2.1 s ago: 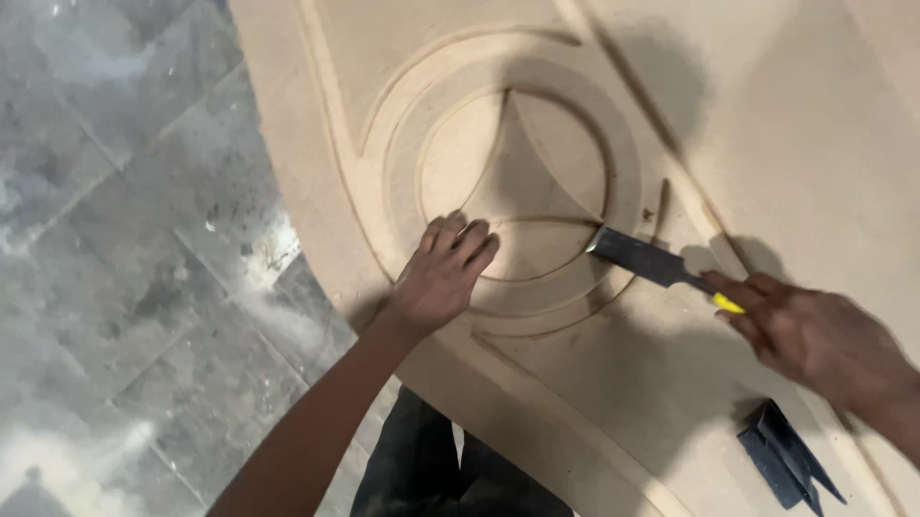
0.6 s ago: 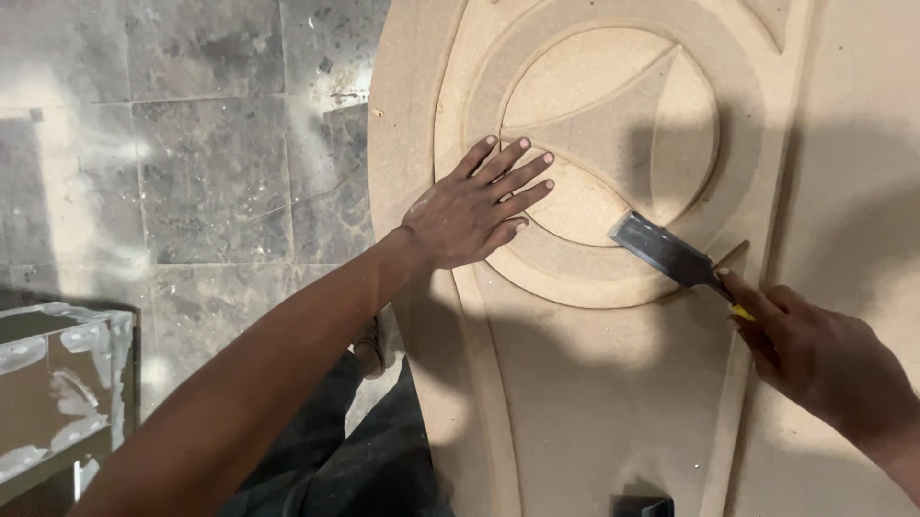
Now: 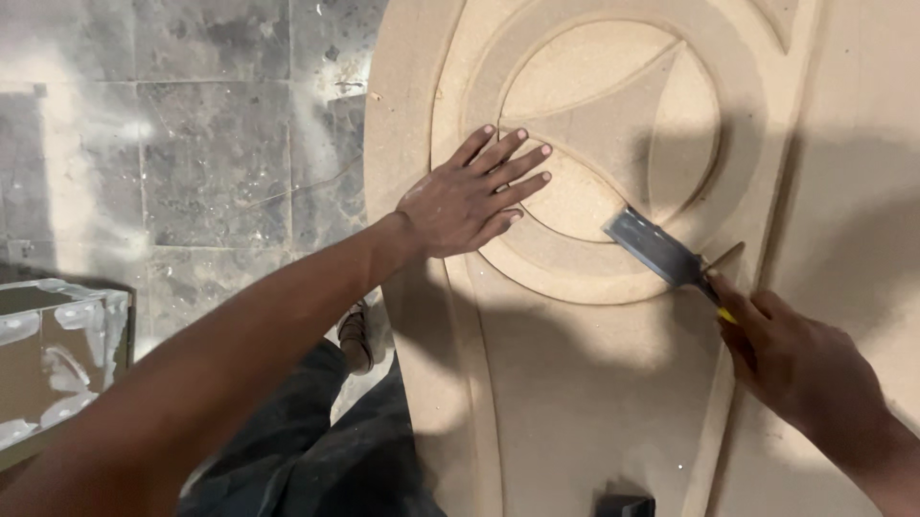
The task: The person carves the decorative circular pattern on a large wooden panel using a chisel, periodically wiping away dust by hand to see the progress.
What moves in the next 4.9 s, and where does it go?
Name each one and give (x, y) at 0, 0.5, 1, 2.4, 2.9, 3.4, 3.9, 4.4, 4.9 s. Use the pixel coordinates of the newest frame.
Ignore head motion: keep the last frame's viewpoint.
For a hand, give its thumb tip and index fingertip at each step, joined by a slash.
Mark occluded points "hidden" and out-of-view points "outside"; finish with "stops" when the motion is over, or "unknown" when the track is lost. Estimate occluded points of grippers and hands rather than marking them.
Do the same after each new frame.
chisel with yellow and black handle: (706, 286) (697, 274) (647, 231) (631, 200) (620, 190) (653, 208) (628, 182) (689, 376) (647, 420)
left hand: (517, 215)/(547, 170) (520, 220)/(541, 165) (515, 218)/(527, 157) (509, 201)/(513, 156) (508, 199)/(503, 160) (497, 191)/(503, 150) (498, 189)/(495, 134) (569, 286)/(561, 208) (584, 261)/(576, 193)
right hand: (720, 341)/(711, 270) (720, 334)/(705, 262) (670, 270)/(659, 219) (664, 229)/(640, 181) (648, 229)/(623, 176) (684, 252)/(664, 193) (650, 225)/(621, 167) (677, 391)/(698, 357) (633, 428)/(657, 402)

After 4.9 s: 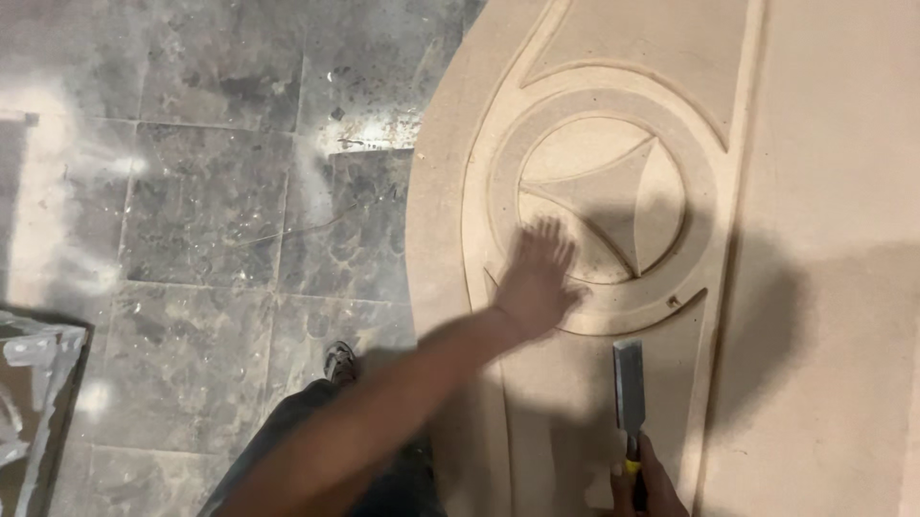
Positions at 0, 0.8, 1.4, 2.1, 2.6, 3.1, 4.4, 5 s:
chisel with yellow and black handle: (632, 442) (677, 415) (689, 386) (672, 352) (669, 341) (679, 341) (674, 339) (672, 283)
left hand: (584, 297)/(576, 242) (636, 301)/(627, 271) (585, 297)/(603, 266) (556, 276)/(557, 263) (577, 322)/(570, 284) (579, 322)/(583, 282) (605, 323)/(609, 283) (602, 322)/(611, 279)
right hand: (621, 449)/(639, 427) (656, 430)/(680, 413) (671, 409)/(696, 390) (672, 385)/(686, 351) (668, 377)/(679, 333) (681, 377)/(684, 333) (676, 374)/(682, 332) (668, 315)/(669, 285)

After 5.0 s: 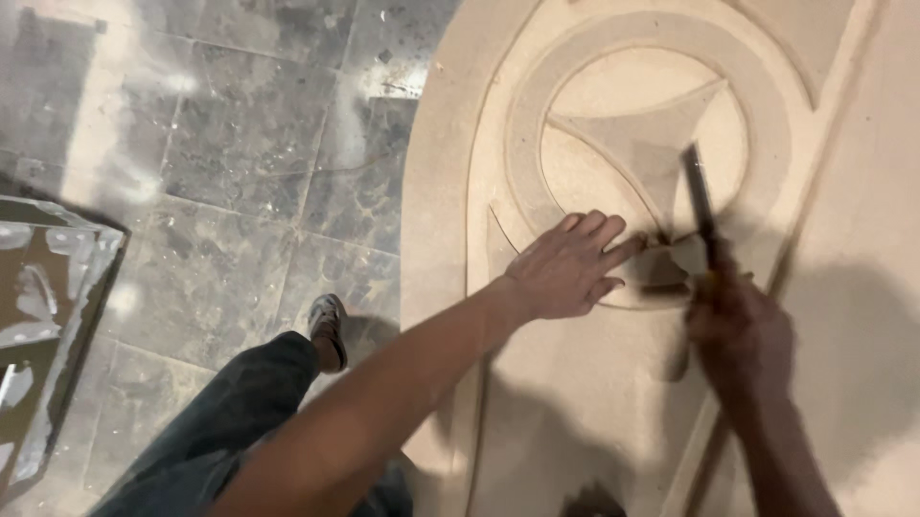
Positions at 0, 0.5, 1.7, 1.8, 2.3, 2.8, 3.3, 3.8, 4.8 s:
chisel with yellow and black handle: (712, 251) (702, 317) (699, 272) (724, 284) (710, 313) (692, 297) (699, 307) (682, 283) (697, 282)
right hand: (699, 289)/(707, 254) (691, 355)/(710, 304) (693, 308)/(705, 252) (717, 322)/(728, 269) (701, 348)/(719, 301) (687, 337)/(702, 283) (690, 337)/(700, 276) (674, 322)/(689, 265) (700, 318)/(700, 258)

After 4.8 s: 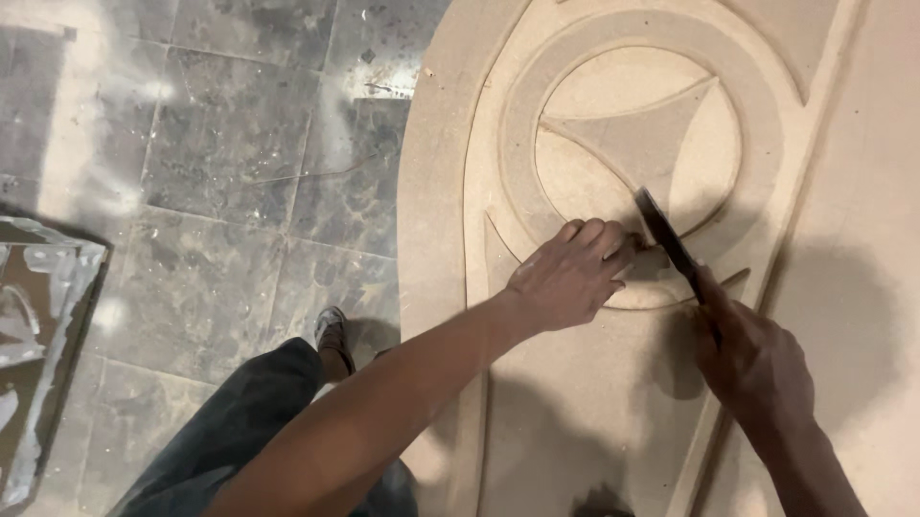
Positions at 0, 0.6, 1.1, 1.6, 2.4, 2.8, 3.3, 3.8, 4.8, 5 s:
chisel with yellow and black handle: (696, 286) (685, 269) (688, 264) (688, 257) (701, 304) (647, 238) (654, 241) (683, 283) (669, 268) (703, 309)
left hand: (618, 292)/(624, 255) (616, 291)/(629, 253) (614, 290)/(627, 247) (617, 284)/(633, 239) (600, 263)/(608, 232) (554, 218)/(557, 199) (550, 222)/(550, 203) (548, 216)/(553, 194) (546, 220)/(552, 201) (547, 220)/(549, 201)
right hand: (699, 322)/(698, 262) (685, 304)/(684, 245) (682, 291)/(688, 236) (695, 293)/(693, 231) (706, 327)/(706, 307) (659, 264)/(648, 239) (663, 268)/(662, 242) (692, 310)/(696, 289) (678, 291)/(678, 274) (707, 322)/(709, 303)

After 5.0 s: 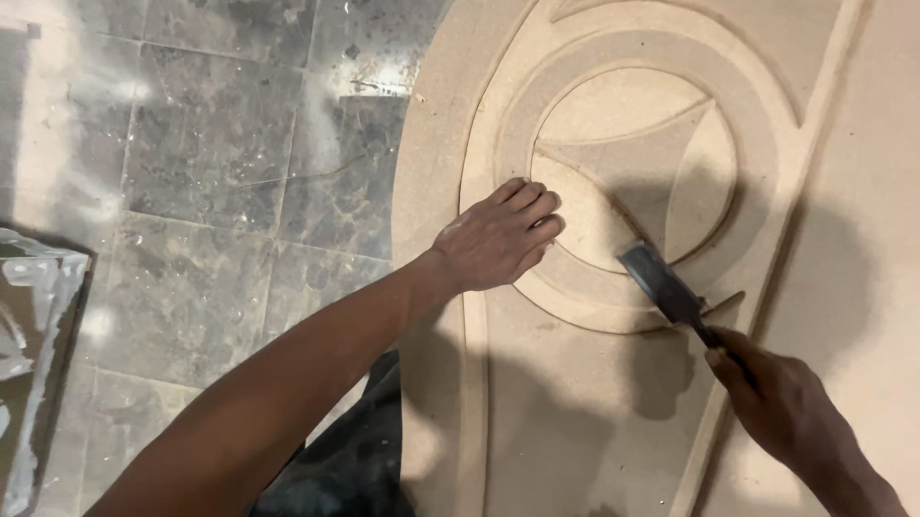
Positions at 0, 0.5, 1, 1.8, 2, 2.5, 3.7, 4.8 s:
chisel with yellow and black handle: (700, 329) (707, 380) (604, 483) (521, 310) (453, 270) (453, 296) (514, 295) (468, 291)
left hand: (545, 247)/(546, 227) (565, 245)/(584, 212) (638, 318)/(651, 266) (563, 210)/(611, 196) (549, 223)/(558, 187) (516, 208)/(579, 186) (602, 226)/(618, 225) (565, 274)/(623, 255)
right hand: (704, 343)/(705, 321) (706, 402)/(713, 403) (600, 503)/(593, 493) (486, 304)/(497, 305) (426, 256)/(436, 260) (422, 273)/(436, 289) (492, 260)/(498, 275) (449, 260)/(456, 271)

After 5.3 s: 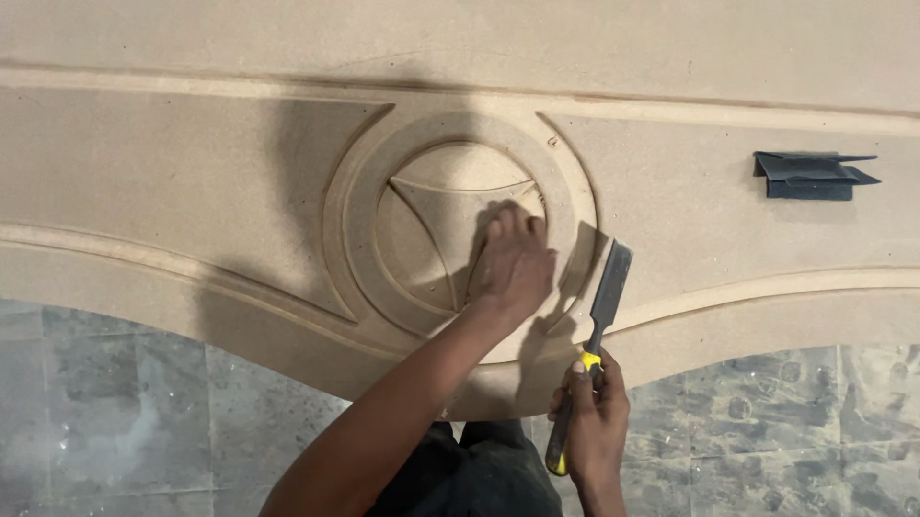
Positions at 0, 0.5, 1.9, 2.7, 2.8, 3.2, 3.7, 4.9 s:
chisel with yellow and black handle: (595, 337) (580, 330) (477, 261) (480, 249) (479, 252) (477, 247) (515, 282) (572, 328)
left hand: (557, 260)/(533, 235) (541, 234)/(531, 192) (469, 197)/(468, 184) (470, 201)/(472, 188) (470, 202)/(471, 188) (469, 202)/(469, 189) (468, 201)/(468, 185) (532, 227)/(525, 198)
right hand: (578, 365)/(580, 350) (562, 358)/(568, 342) (455, 271)/(463, 267) (458, 261)/(462, 260) (462, 258)/(467, 255) (461, 257)/(462, 245) (495, 290)/(526, 284) (558, 348)/(576, 326)

